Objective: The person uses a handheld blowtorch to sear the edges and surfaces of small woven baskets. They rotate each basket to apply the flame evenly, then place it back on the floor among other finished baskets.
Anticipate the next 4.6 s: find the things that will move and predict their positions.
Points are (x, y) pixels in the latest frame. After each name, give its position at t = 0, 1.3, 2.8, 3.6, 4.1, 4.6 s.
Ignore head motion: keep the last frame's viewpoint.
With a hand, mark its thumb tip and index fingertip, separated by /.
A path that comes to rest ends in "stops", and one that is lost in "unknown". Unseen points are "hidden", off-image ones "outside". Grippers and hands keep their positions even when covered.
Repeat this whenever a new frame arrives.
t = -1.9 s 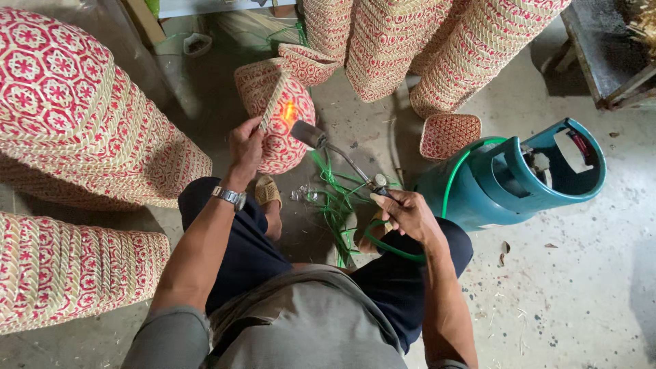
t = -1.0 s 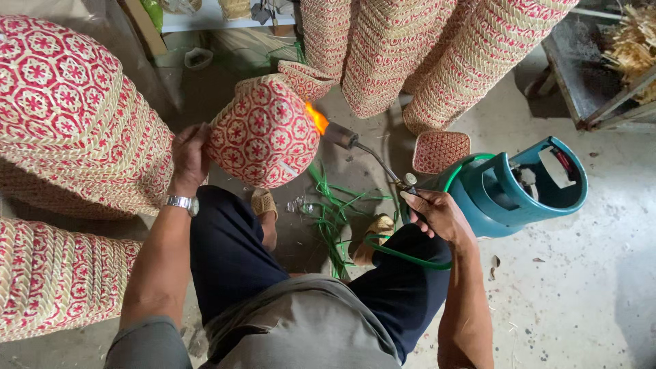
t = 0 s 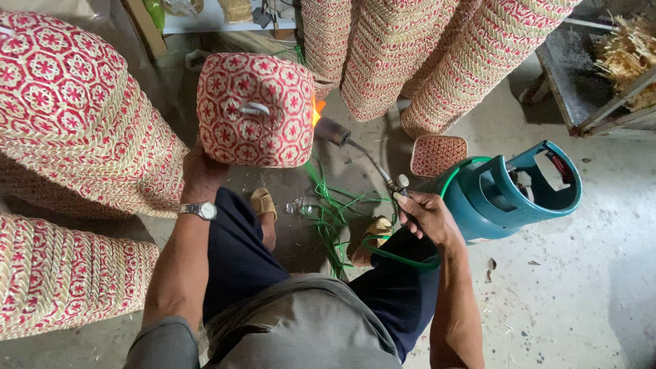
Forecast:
handheld gas blowtorch: (373, 161) (365, 159) (332, 184) (381, 164) (380, 161) (387, 164)
red patterned woven basket with loop: (256, 110) (255, 102) (256, 116) (252, 113) (258, 121) (266, 137)
left hand: (201, 133)/(215, 120) (196, 118)/(207, 120) (222, 130)/(229, 119) (181, 113)/(197, 106) (204, 108)/(215, 105) (217, 121)/(229, 117)
right hand: (400, 198)/(401, 215) (391, 195)/(393, 215) (362, 214)/(363, 215) (409, 198)/(409, 215) (406, 190)/(407, 205) (411, 187)/(410, 198)

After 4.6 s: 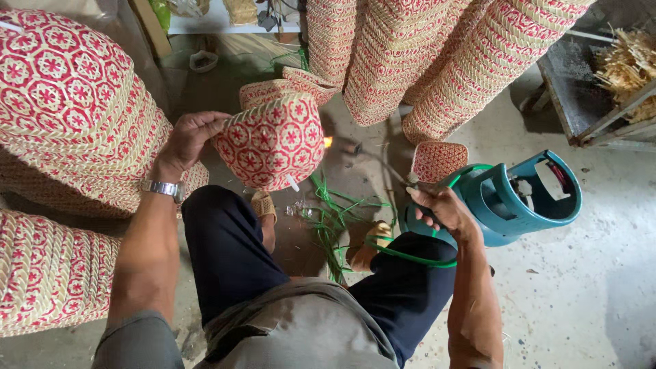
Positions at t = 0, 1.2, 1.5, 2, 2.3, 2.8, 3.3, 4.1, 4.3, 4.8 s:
handheld gas blowtorch: (390, 169) (354, 166) (372, 161) (370, 180) (400, 150) (357, 164) (400, 156) (378, 163) (359, 172) (369, 166)
red patterned woven basket with loop: (270, 140) (276, 122) (272, 119) (263, 98) (269, 121) (278, 109) (283, 127) (243, 80) (238, 74) (248, 87)
left hand: (222, 123)/(233, 120) (243, 129)/(251, 119) (233, 130)/(238, 117) (207, 118)/(215, 107) (206, 118)/(217, 112) (240, 112)/(249, 108) (234, 117)/(243, 115) (183, 117)/(192, 106) (180, 117)/(188, 106) (187, 104)/(194, 92)
right hand: (413, 192)/(412, 203) (387, 199)/(388, 210) (396, 192)/(397, 202) (398, 203)/(403, 219) (427, 176)/(421, 187) (389, 190)/(390, 194) (423, 181)/(419, 186) (404, 204)/(401, 217) (394, 211)/(394, 226) (406, 196)/(410, 213)

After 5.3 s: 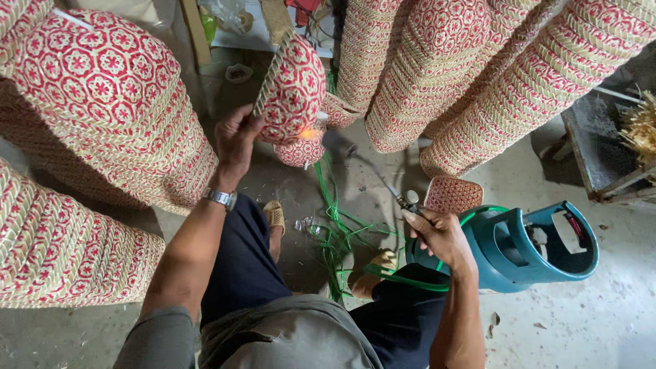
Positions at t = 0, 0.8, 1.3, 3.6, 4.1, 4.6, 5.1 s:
handheld gas blowtorch: (382, 180) (412, 187) (392, 193) (375, 191) (404, 176) (329, 130) (292, 105)
red patterned woven basket with loop: (290, 90) (193, 32) (90, 48) (111, 56) (111, 56) hidden hidden
left hand: (260, 117)/(262, 107) (133, 68)/(125, 51) (97, 99)/(94, 88) unknown
right hand: (407, 215)/(411, 233) (424, 233)/(419, 247) (406, 237)/(402, 250) (387, 231)/(384, 247) (400, 220)/(395, 227) (327, 186)/(331, 166) (345, 173)/(351, 168)

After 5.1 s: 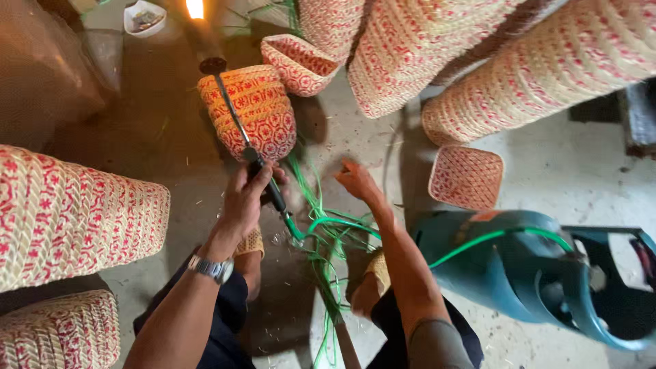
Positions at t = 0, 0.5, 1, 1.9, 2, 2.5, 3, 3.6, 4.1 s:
handheld gas blowtorch: (238, 123) (239, 128) (236, 129) (245, 132) (246, 132) (249, 132) (249, 132) (257, 130) (294, 144)
small red patterned woven basket: (299, 65) (302, 61) (336, 115) (334, 187) stops
small red patterned woven basket: (465, 177) (465, 177) (465, 177) (463, 169) (455, 170) (419, 187) (424, 184) (409, 158) (354, 190)
left hand: (266, 167)/(274, 167) (268, 170)/(274, 165) (265, 173)/(271, 168) (263, 169)/(272, 166) (264, 171)/(272, 168) (271, 172)/(278, 169) (271, 173)/(279, 171) (279, 169)/(285, 165) (314, 183)/(315, 185)
right hand: (334, 174)/(341, 162) (308, 100)/(320, 67) (325, 149)/(328, 143) (416, 187)/(436, 179) (411, 191)/(428, 183) (386, 205)/(395, 198) (390, 208)/(399, 192) (386, 186)/(389, 183) (339, 223)/(335, 204)

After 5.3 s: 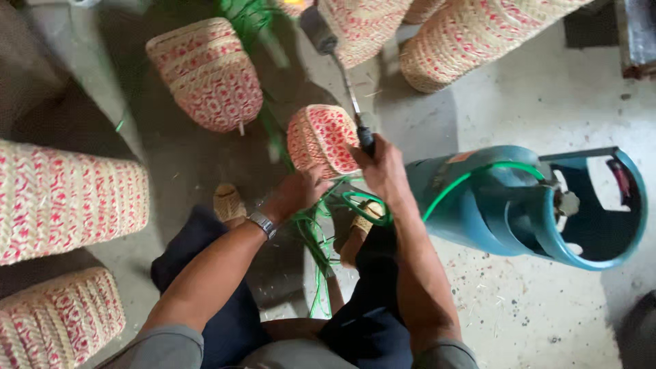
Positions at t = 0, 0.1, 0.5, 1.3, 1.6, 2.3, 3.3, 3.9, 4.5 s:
handheld gas blowtorch: (352, 97) (355, 87) (349, 78) (401, 104) (386, 194) (323, 276) (364, 250) (362, 257) (372, 245)
small red patterned woven basket: (328, 138) (333, 135) (326, 134) (261, 131) (168, 100) (110, 123) (157, 125) (184, 133) (215, 153)
left hand: (329, 183)/(323, 172) (335, 176)/(327, 159) (326, 151)/(303, 145) (268, 184)/(268, 185) (213, 187)/(206, 164) (173, 217)/(145, 185) (162, 203)/(144, 183) (151, 195)/(146, 190) (174, 204)/(166, 196)
right hand: (350, 146)/(365, 148) (356, 143)/(368, 144) (357, 142)/(368, 139) (400, 172)/(399, 170) (395, 263)/(400, 256) (350, 340)/(363, 312) (384, 318)/(390, 291) (383, 314)/(388, 319) (388, 300)/(397, 311)

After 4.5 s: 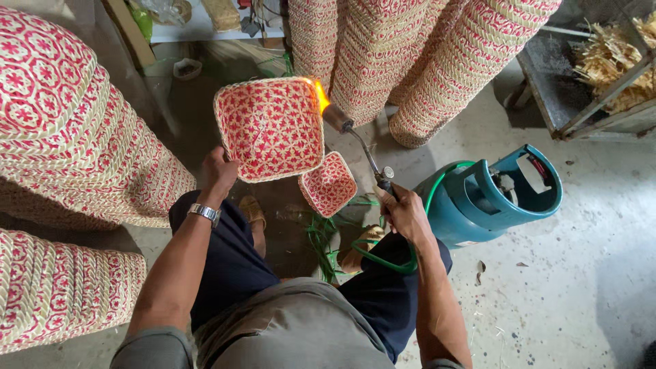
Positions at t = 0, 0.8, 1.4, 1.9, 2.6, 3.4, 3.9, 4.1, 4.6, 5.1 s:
handheld gas blowtorch: (367, 152) (325, 142) (327, 143) (341, 159) (307, 163) (396, 129) (380, 135) (365, 149) (300, 188) (312, 184)
small red patterned woven basket: (270, 129) (295, 137) (298, 135) (288, 131) (288, 131) (331, 181) (320, 193) (301, 167) (295, 153) (280, 141)
left hand: (237, 159)/(232, 155) (253, 159)/(254, 151) (262, 165)/(262, 161) (258, 166)/(256, 161) (271, 175)/(272, 166) (282, 209)/(277, 215) (278, 201)/(277, 199) (268, 195)/(270, 195) (265, 186)/(270, 181) (262, 182)/(263, 173)
right hand: (378, 190)/(385, 208) (341, 182)/(346, 185) (337, 184)/(349, 177) (348, 201)/(356, 197) (326, 203)/(337, 191) (376, 175)/(386, 184) (370, 181)/(377, 183) (372, 196)/(372, 198) (325, 218)/(327, 211) (331, 210)/(342, 213)

